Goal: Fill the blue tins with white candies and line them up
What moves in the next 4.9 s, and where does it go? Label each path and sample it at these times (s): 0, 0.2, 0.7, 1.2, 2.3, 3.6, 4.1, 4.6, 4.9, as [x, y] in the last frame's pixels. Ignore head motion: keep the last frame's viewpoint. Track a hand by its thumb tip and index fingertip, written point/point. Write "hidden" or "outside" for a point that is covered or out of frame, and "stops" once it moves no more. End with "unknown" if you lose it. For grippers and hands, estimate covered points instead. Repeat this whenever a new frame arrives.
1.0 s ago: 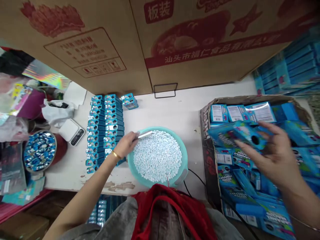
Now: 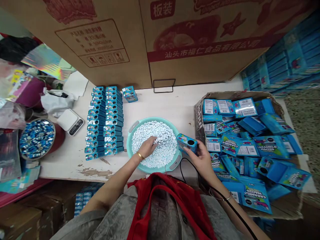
metal scoop: [160, 140] [158, 141] [163, 142] [145, 140] [160, 146] [161, 149] [165, 145] [151, 136] [159, 146]
blue candy tin: [187, 143] [180, 141] [167, 144] [174, 140] [166, 143] [181, 138] [168, 142] [174, 139] [179, 137]
left hand: [157, 144]/[158, 139] [153, 146]/[155, 140] [156, 147]/[161, 144] [138, 143]/[142, 142] [152, 149]/[157, 148] [156, 153]/[159, 147] [158, 151]/[161, 148] [145, 141]/[149, 138] [155, 152]/[160, 148]
right hand: [186, 148]/[190, 141] [182, 147]/[181, 139] [172, 150]/[168, 141] [178, 147]/[175, 138] [173, 150]/[168, 141] [182, 144]/[183, 137] [174, 150]/[169, 141] [179, 146]/[177, 138] [179, 143]/[182, 137]

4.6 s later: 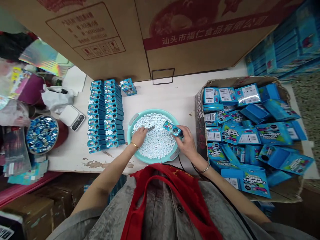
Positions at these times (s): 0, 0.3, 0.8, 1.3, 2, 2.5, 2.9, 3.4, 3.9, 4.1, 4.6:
metal scoop: [150, 129] [158, 138] [158, 139] [164, 135] [164, 119] [129, 92] [129, 93] [130, 135] [128, 132] [131, 129] [151, 131]
blue candy tin: [173, 129] [177, 128] [174, 128] [166, 134] [166, 122] [130, 96] [128, 92] stops
blue candy tin: hidden hidden hidden hidden hidden hidden [241, 109] [197, 181] [192, 193] [186, 191] [178, 142]
left hand: [144, 134]/[148, 131] [155, 144]/[160, 139] [153, 145]/[157, 139] [156, 142]/[163, 135] [156, 124]/[156, 119] [128, 99]/[127, 95] [128, 102]/[126, 98] [133, 141]/[130, 139] [132, 138]/[130, 137] [131, 136]/[129, 132] [148, 136]/[152, 134]
right hand: [177, 136]/[175, 128] [177, 133]/[179, 127] [178, 135]/[177, 127] [170, 140]/[166, 132] [195, 116]/[197, 108] unknown

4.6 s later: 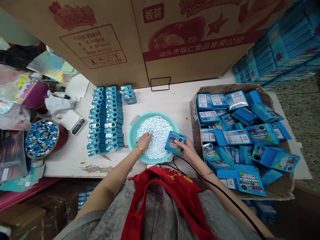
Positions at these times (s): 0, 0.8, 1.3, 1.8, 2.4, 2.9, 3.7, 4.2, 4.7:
metal scoop: [150, 134] [155, 134] [161, 133] [152, 133] [157, 138] [164, 134] [159, 140] [159, 135] [158, 132]
blue candy tin: [175, 143] [170, 132] [166, 134] [176, 128] [172, 130] [166, 136] [174, 128] [165, 132] [165, 133]
left hand: [148, 138]/[151, 137] [148, 139]/[151, 134] [154, 136]/[156, 136] [149, 137]/[153, 134] [150, 143]/[154, 138] [157, 138]/[160, 135] [155, 146]/[161, 142] [149, 141]/[155, 136] [149, 137]/[153, 133]
right hand: [175, 141]/[177, 137] [172, 137]/[172, 131] [170, 140]/[166, 132] [175, 133]/[179, 128] [174, 135]/[174, 129] [169, 141]/[164, 133] [173, 132]/[176, 127] [170, 137]/[166, 130] [169, 139]/[165, 131]

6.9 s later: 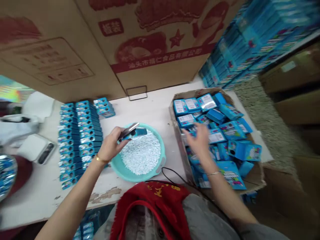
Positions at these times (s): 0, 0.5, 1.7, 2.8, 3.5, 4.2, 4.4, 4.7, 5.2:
metal scoop: [130, 129] hidden [147, 156] [127, 141] [144, 157] [142, 153] [131, 144] [143, 151] [143, 158]
blue candy tin: [136, 133] hidden [108, 118] stops
blue candy tin: hidden [202, 136] [168, 144] [154, 145] [155, 142] [148, 150] [150, 147] [152, 143] [153, 142]
right hand: [183, 134]/[191, 125] [200, 134]/[202, 132] [168, 151]/[172, 142] [157, 151]/[157, 143] [158, 148]/[160, 141] [154, 154]/[149, 147] [156, 152]/[152, 145] [156, 149]/[156, 141] [156, 148]/[156, 141]

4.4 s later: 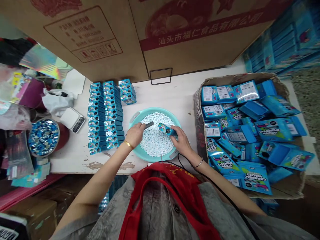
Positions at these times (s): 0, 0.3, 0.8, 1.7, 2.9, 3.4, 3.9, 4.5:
metal scoop: [149, 125] [158, 134] [159, 139] [150, 124] [163, 134] [162, 127] [127, 100] [147, 119]
blue candy tin: [167, 130] [172, 126] [172, 125] [169, 127] [164, 132] [160, 133] [129, 103] [128, 102]
left hand: [142, 131]/[147, 127] [153, 139]/[159, 135] [152, 144]/[157, 138] [143, 130]/[147, 127] [154, 139]/[161, 131] [154, 134]/[156, 128] [126, 106]/[126, 102] [143, 124]/[145, 120]
right hand: [172, 136]/[170, 128] [173, 133]/[175, 125] [174, 132]/[175, 125] [173, 133]/[172, 125] [169, 138]/[165, 131] [163, 135]/[163, 126] [206, 109]/[215, 110] [214, 113]/[225, 108]

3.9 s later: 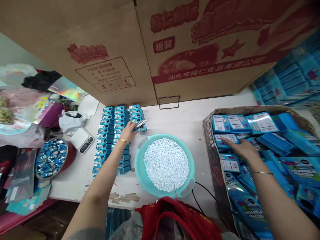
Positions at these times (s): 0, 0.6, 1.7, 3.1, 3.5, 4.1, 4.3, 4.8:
metal scoop: [139, 125] [159, 145] [173, 168] [174, 167] [173, 172] [180, 174] [165, 153] [176, 170]
blue candy tin: [226, 140] [235, 147] [201, 179] [195, 177] [195, 176] [182, 172] [183, 171] [201, 171]
left hand: [138, 131]/[138, 127] [155, 151]/[156, 146] [166, 175]/[169, 168] [170, 173]/[175, 169] [167, 176]/[170, 169] [172, 179]/[174, 173] [158, 160]/[161, 157] [169, 176]/[176, 171]
right hand: [223, 138]/[234, 139] [238, 151]/[251, 146] [191, 187]/[201, 166] [185, 187]/[197, 165] [188, 181]/[197, 165] [175, 177]/[180, 163] [179, 176]/[186, 162] [191, 176]/[205, 160]

